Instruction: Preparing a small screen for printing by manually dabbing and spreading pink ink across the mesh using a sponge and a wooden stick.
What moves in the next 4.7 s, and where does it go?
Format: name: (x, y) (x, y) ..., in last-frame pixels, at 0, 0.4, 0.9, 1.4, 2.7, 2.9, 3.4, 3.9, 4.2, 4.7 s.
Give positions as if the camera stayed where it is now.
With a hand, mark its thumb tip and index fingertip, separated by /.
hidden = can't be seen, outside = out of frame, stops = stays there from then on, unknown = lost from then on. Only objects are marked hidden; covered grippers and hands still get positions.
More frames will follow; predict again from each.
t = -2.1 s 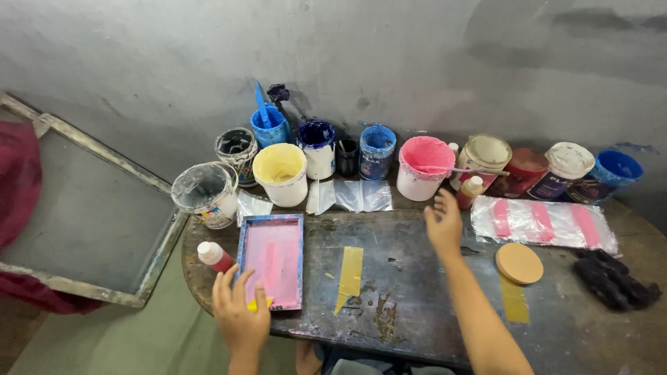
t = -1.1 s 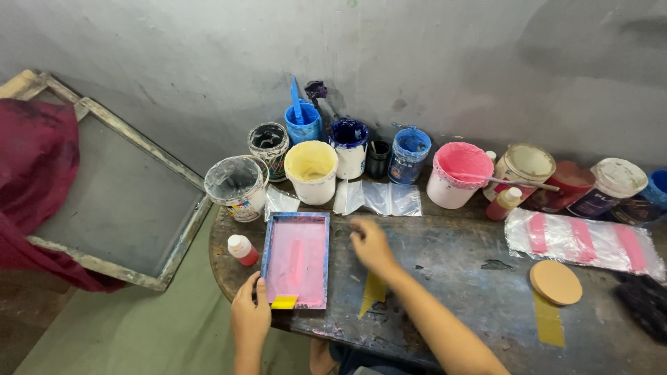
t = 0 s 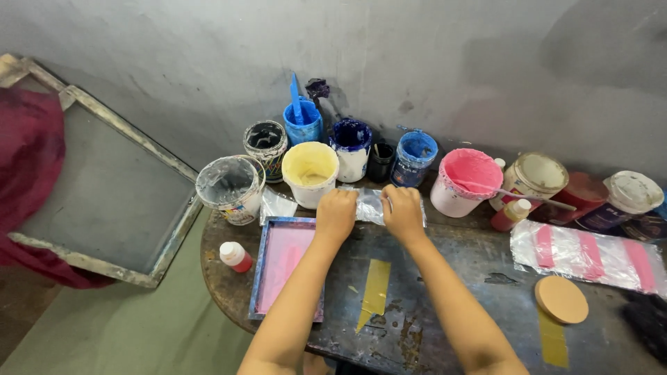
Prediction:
clear plastic sheet: (371, 206) (384, 210) (458, 298) (460, 305) (466, 313) (467, 313) (476, 312) (473, 318) stops
left hand: (351, 200)/(354, 199) (346, 203)/(344, 204) (392, 276)/(399, 275) (402, 283)/(391, 258) (407, 280)/(408, 268) (405, 285)/(402, 283) (395, 310)/(402, 317) (390, 316)/(396, 327) (407, 312)/(409, 287) (409, 308)/(408, 279)
right hand: (382, 200)/(383, 198) (429, 205)/(431, 205) (537, 295)/(540, 284) (535, 309)/(544, 295) (546, 318)/(540, 312) (554, 318)/(547, 311) (556, 350)/(552, 349) outside/(554, 357) (540, 340)/(544, 316) (531, 338)/(541, 316)

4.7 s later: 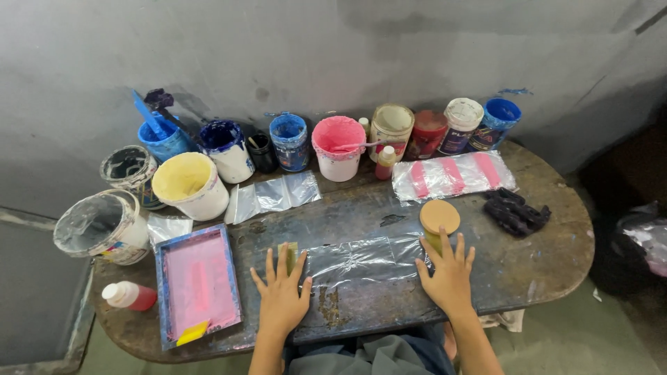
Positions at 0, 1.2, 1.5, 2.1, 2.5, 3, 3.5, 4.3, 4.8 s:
left hand: (310, 277)/(305, 252) (331, 276)/(312, 248) (334, 277)/(306, 245) (329, 282)/(297, 247) (329, 284)/(295, 246) (311, 283)/(306, 257) (308, 286)/(298, 257) (153, 337)/(155, 321) (165, 331)/(169, 313)
right hand: (417, 260)/(421, 239) (367, 259)/(378, 231) (372, 261)/(388, 231) (387, 255)/(399, 224) (388, 254)/(401, 223) (418, 259)/(415, 242) (425, 256)/(426, 237) (248, 298)/(239, 278) (248, 295)/(244, 269)

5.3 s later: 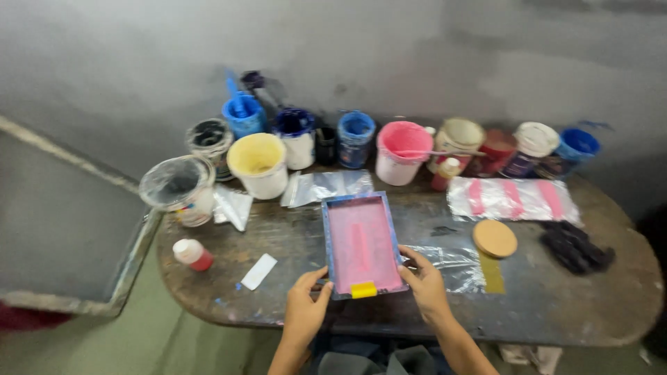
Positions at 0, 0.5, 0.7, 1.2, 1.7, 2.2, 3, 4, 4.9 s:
small blue screen frame with pink mesh: (362, 245) (440, 264) (452, 269) (460, 267) (488, 265) (480, 264) stops
yellow squeegee: (363, 291) (441, 309) (452, 312) (458, 313) (483, 310) (474, 312) stops
round tan sponge: (495, 239) (495, 239) (495, 239) (495, 239) (525, 235) stops
left hand: (330, 284)/(329, 267) (408, 302)/(406, 284) (421, 304)/(416, 285) (429, 303)/(421, 285) (455, 298)/(449, 277) (448, 303)/(439, 281) (438, 294)/(438, 277) (423, 268)/(432, 246) (445, 280)/(437, 247)
right hand: (397, 266)/(398, 247) (474, 290)/(476, 270) (487, 294)/(486, 274) (491, 296)/(490, 273) (518, 297)/(518, 277) (509, 296)/(508, 274) (512, 295)/(510, 275) (498, 266)/(502, 252) (496, 264)/(500, 251)

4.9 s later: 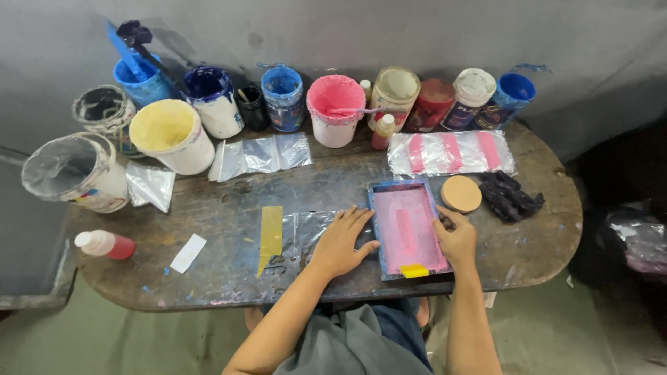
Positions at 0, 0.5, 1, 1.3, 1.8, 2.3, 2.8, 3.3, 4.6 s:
white bucket of pink ink: (336, 109) (336, 109) (336, 109) (335, 109) (336, 118) (329, 131) (336, 145) (345, 172) (348, 182)
ink-coated wooden stick: (363, 110) (363, 110) (363, 110) (363, 110) (367, 124) (359, 141) (361, 172) (371, 211) (390, 214)
left hand: (379, 245)/(373, 213) (381, 251)/(373, 213) (342, 191)/(335, 165) (336, 149)/(305, 119) (341, 146)/(311, 117) (348, 157)/(302, 124) (358, 176)/(314, 131) (356, 199)/(308, 152) (349, 203)/(320, 154)
right hand: (436, 223)/(440, 209) (434, 224)/(440, 209) (383, 172)/(383, 153) (357, 137)/(370, 111) (349, 140)/(372, 107) (360, 152)/(367, 120) (370, 186)/(380, 143) (373, 224)/(371, 209) (401, 230)/(397, 225)

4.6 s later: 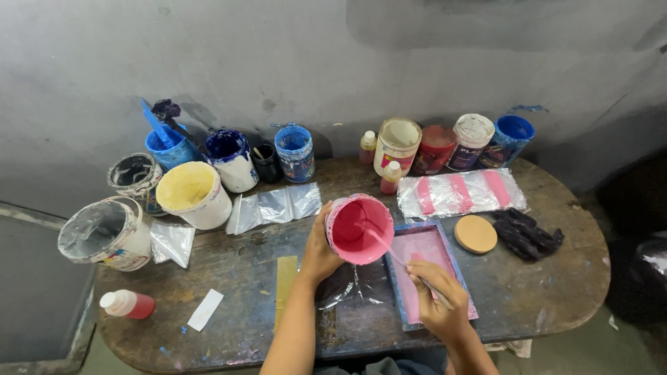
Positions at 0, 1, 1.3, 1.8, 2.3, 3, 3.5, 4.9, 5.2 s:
ink-coated wooden stick: (401, 261) (421, 254) (433, 239) (436, 240) (440, 242) (511, 272) (507, 273) (516, 283) (510, 287)
right hand: (415, 276)/(410, 271) (452, 262)/(445, 260) (480, 248)/(472, 247) (482, 245)/(471, 250) (489, 245)/(473, 249) (577, 276)/(549, 284) (562, 274)/(545, 279) (558, 285)/(540, 291) (545, 295)/(529, 297)

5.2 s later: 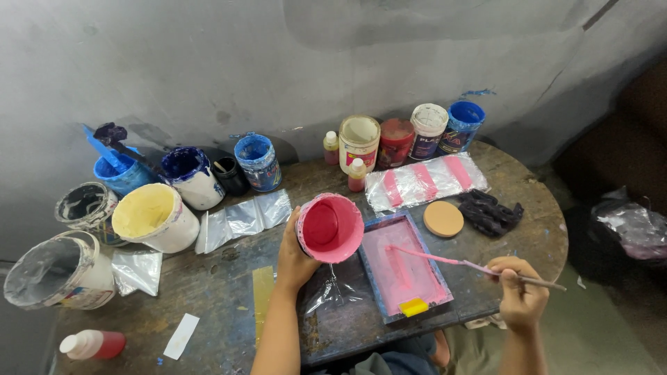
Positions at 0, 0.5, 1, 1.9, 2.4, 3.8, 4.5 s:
yellow squeegee: (414, 307) (414, 307) (414, 307) (414, 307) (414, 307) (412, 312) (406, 293)
white bucket of pink ink: (329, 228) (329, 228) (328, 227) (306, 206) (302, 179) (301, 170) (301, 170)
ink-coated wooden stick: (475, 266) (490, 265) (428, 239) (344, 198) (340, 166) (336, 153) (336, 153)
left hand: (334, 252)/(297, 212) (334, 252)/(298, 211) (334, 252)/(298, 211) (325, 235)/(290, 204) (320, 201)/(277, 187) (380, 291)/(367, 253) (385, 297)/(366, 252)
right hand: (507, 268)/(494, 273) (542, 272)/(521, 276) (482, 240)/(463, 244) (378, 244)/(369, 235) (380, 256)/(370, 250) (428, 315)/(414, 305) (414, 293)/(404, 294)

